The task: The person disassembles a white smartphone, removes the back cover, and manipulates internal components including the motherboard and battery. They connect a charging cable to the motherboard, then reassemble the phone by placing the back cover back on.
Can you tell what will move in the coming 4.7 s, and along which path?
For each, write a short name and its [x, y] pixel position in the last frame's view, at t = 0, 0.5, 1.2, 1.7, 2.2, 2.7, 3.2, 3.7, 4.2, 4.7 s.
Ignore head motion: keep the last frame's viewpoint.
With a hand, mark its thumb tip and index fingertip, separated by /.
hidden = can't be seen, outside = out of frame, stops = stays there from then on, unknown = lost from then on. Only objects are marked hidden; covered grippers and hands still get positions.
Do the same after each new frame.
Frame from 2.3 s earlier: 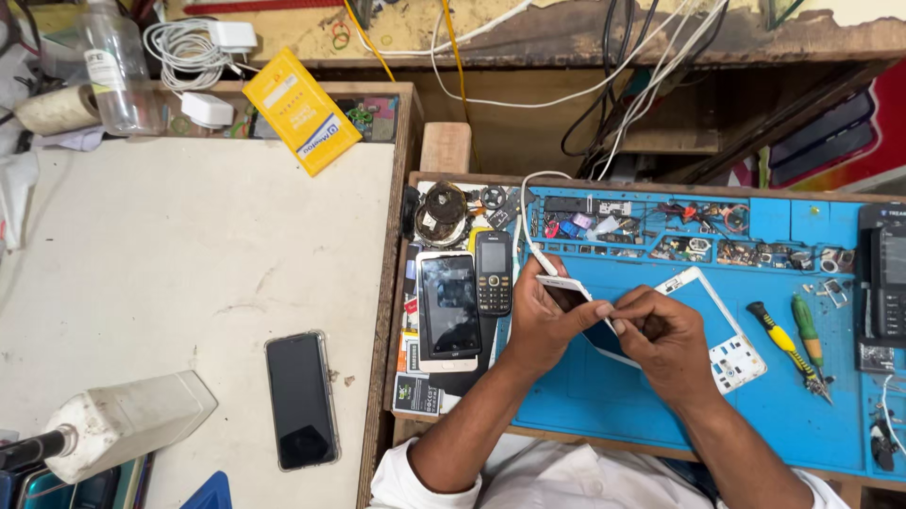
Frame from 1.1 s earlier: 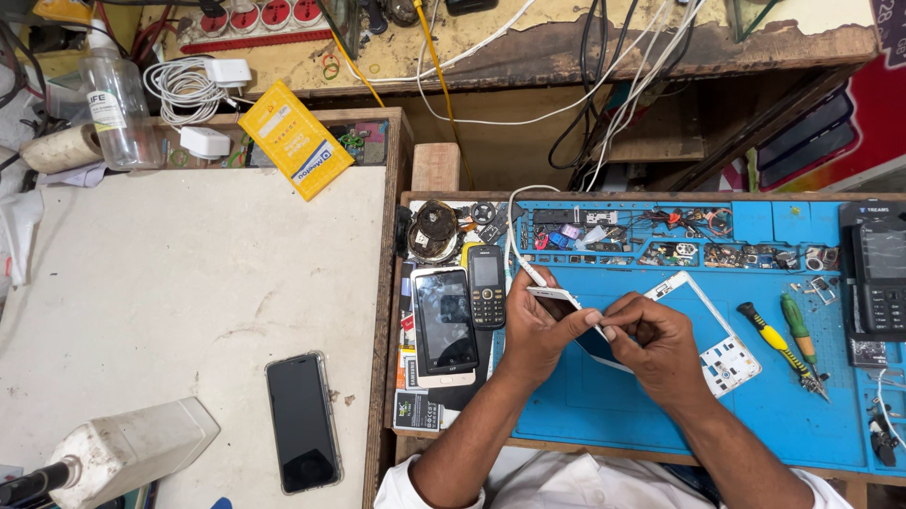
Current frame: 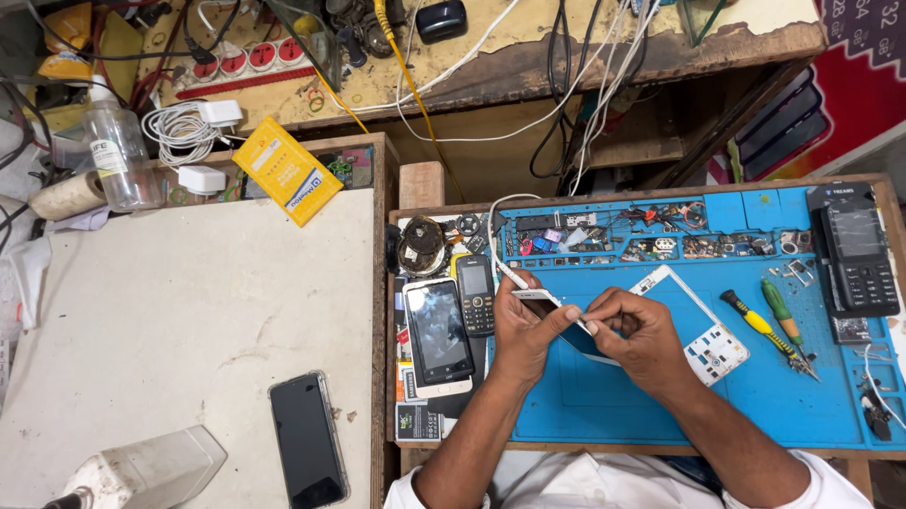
white smartphone with open back: [566, 322] [565, 323] [564, 324] [565, 326] [571, 325] [541, 301] [533, 305] [535, 309] [555, 337] [559, 339]
white charging cable: [491, 232] [489, 232] [490, 235] [492, 235] [499, 231] [518, 211] [511, 206] [505, 214] [482, 241] [480, 247]
left hand: [575, 310]/[538, 285] [572, 308]/[536, 285] [571, 309]/[535, 286] [574, 312]/[535, 284] [579, 316]/[536, 280] [559, 314]/[532, 276] [540, 304]/[511, 276] [557, 327]/[525, 289] [569, 326]/[529, 291] [565, 328]/[530, 295]

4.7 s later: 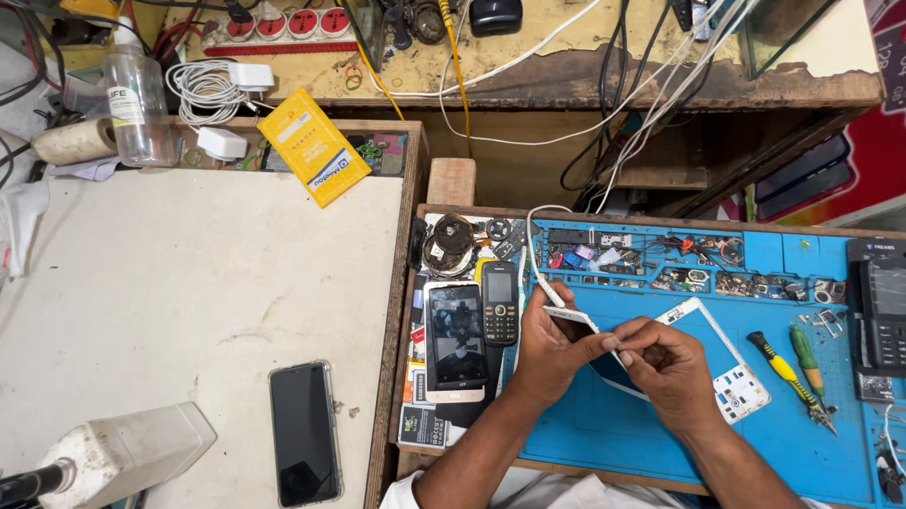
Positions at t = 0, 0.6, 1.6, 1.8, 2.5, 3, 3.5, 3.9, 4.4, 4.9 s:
white smartphone with open back: [595, 348] [596, 351] [602, 337] [603, 337] [604, 345] [604, 346] [635, 345] [643, 363] [646, 380] [644, 384]
white charging cable: [529, 245] [532, 244] [556, 227] [555, 225] [544, 242] [540, 231] [581, 227] [631, 244] [662, 252] [665, 256]
left hand: [610, 338]/[573, 299] [610, 339]/[574, 298] [625, 341]/[586, 297] [624, 340]/[586, 296] [619, 329]/[581, 295] [591, 319]/[567, 287] [628, 316]/[612, 296] [643, 336]/[628, 309] [659, 353]/[644, 323] [658, 358]/[647, 328]
right hand: [619, 355]/[621, 351] [622, 356]/[621, 351] [631, 360]/[631, 358] [631, 358]/[630, 357] [614, 366]/[620, 335] [612, 396]/[619, 341] [669, 366]/[671, 339] [683, 333]/[676, 318] [666, 311]/[664, 313] [664, 315]/[663, 317]

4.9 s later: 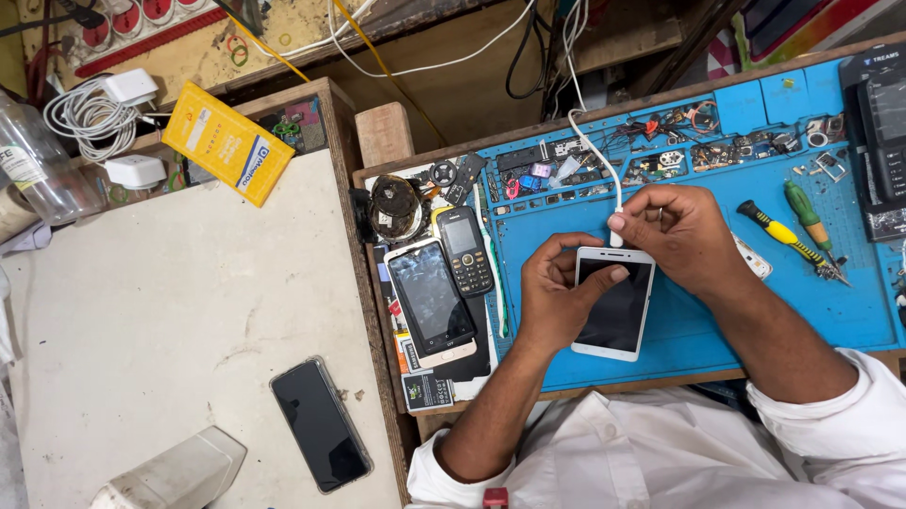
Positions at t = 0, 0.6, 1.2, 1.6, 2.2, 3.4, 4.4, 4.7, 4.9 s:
white smartphone with open back: [613, 303] [585, 271] [584, 271] [578, 271] [586, 264] [575, 293] [549, 307] stops
white charging cable: [603, 158] [520, 156] [513, 160] [504, 159] [482, 171] [454, 200] [449, 204] [450, 206] [457, 205]
left hand: [620, 271]/[603, 243] [574, 242]/[548, 226] [570, 244]/[544, 230] [560, 244]/[536, 230] [558, 243]/[534, 231] [521, 304]/[531, 264] [454, 295]/[519, 270] [459, 299]/[521, 272] [458, 305]/[523, 275]
right hand: [617, 223]/[617, 226] [654, 419]/[655, 395] [605, 367]/[630, 364] [616, 293]/[626, 265] [626, 284]/[634, 265] [599, 332]/[604, 317] [562, 353]/[573, 318] stops

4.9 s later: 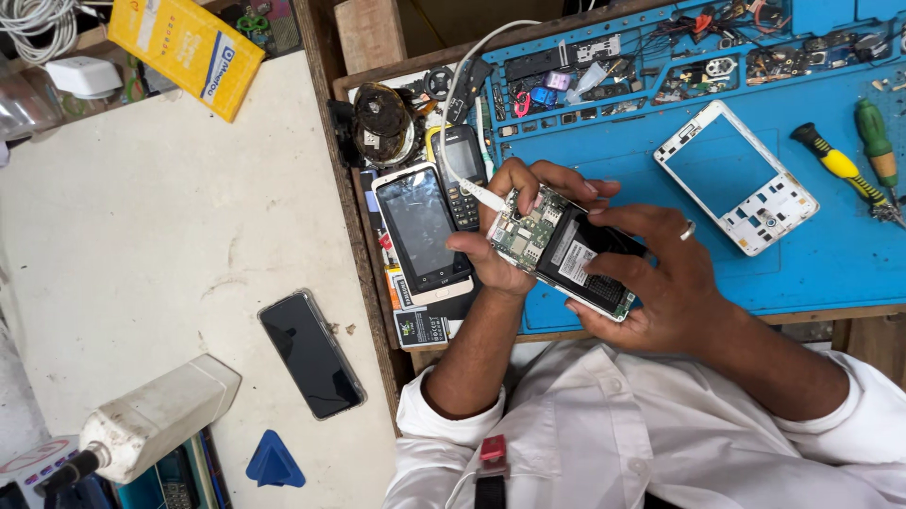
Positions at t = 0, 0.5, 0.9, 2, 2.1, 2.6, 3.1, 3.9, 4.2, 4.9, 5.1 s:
white smartphone with open back: [565, 250] [562, 248] [567, 247] [584, 264] [584, 265] [583, 269] [575, 252] [569, 209] [580, 209] [598, 258] [602, 263]
white charging cable: [446, 119] [449, 111] [479, 102] [570, 96] [573, 94] [574, 93] [532, 86] [441, 73] [453, 64] [560, 66] [570, 71]
left hand: [448, 249]/[527, 208] [446, 238]/[539, 192] [463, 231]/[555, 154] [531, 206]/[587, 131] [535, 206]/[588, 131] [546, 195]/[591, 137] [523, 174]/[586, 143] [490, 180]/[524, 157] [551, 172]/[530, 149] [622, 241]/[610, 183] [627, 245]/[624, 192]
right hand: [570, 299]/[591, 265] [561, 308]/[591, 253] [566, 266]/[594, 215] [590, 239]/[573, 215] [598, 232]/[576, 209] [595, 230]/[574, 203] [594, 233]/[586, 192] [620, 254]/[617, 227] [619, 238]/[622, 217] [572, 170]/[572, 169] [583, 171]/[582, 176]

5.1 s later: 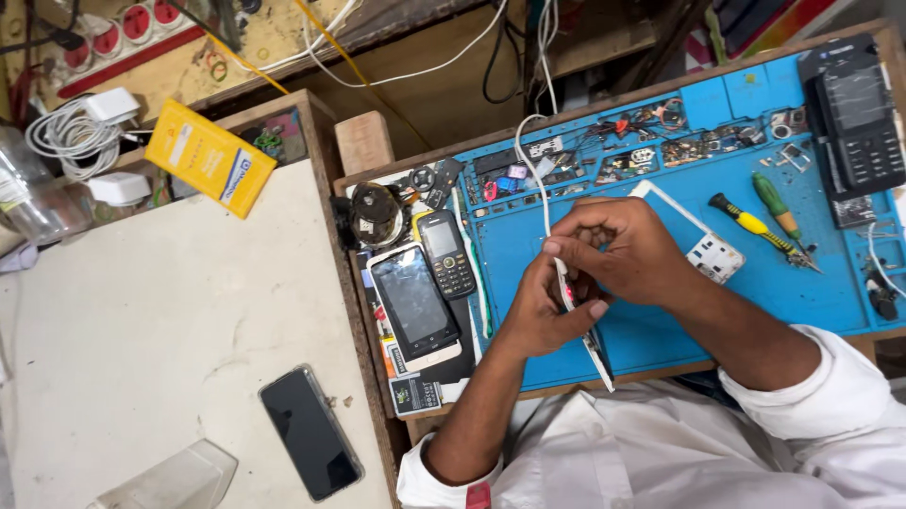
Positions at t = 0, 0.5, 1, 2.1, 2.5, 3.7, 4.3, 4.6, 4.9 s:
white smartphone with open back: [583, 325] [615, 342] [529, 313] [547, 319] [541, 313] [536, 297] [545, 301] [531, 303] [527, 315]
white charging cable: [535, 175] [587, 135] [599, 161] stops
left hand: [601, 307]/[593, 264] [643, 341]/[620, 307] [493, 281]/[508, 259] [532, 290]/[546, 260] [521, 278]/[532, 254] [485, 251]/[495, 247] [501, 273]/[485, 252] [485, 253]/[470, 236] [487, 248]/[472, 231]
right hand: [553, 247]/[554, 251] [579, 182]/[579, 187] [584, 316]/[595, 303] [564, 288]/[566, 276] [568, 295]/[572, 270] [595, 336]/[596, 322] [603, 386]/[596, 300] [591, 374]/[569, 303] [570, 380]/[558, 311]

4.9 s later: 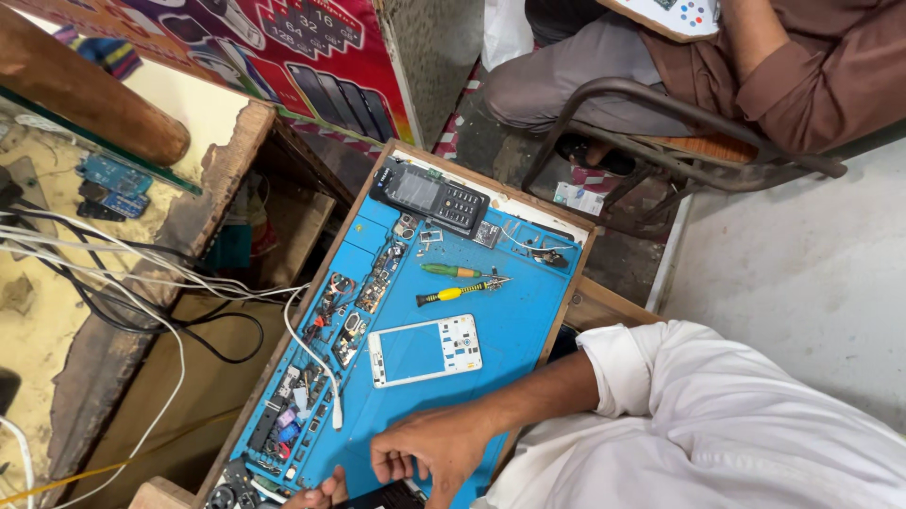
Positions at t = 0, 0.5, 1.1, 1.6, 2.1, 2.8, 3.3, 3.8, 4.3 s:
white smartphone with open back: [379, 500] outside outside outside [380, 508] [360, 499] [355, 500] [351, 507] outside
left hand: [310, 485]/[293, 482] outside outside outside outside outside outside outside outside
right hand: outside/[387, 477] outside/[384, 471] outside/[378, 466] outside/[394, 458] outside/[395, 458] [426, 505]/[389, 445] [423, 507]/[396, 445] outside/[391, 439] outside/[386, 443]

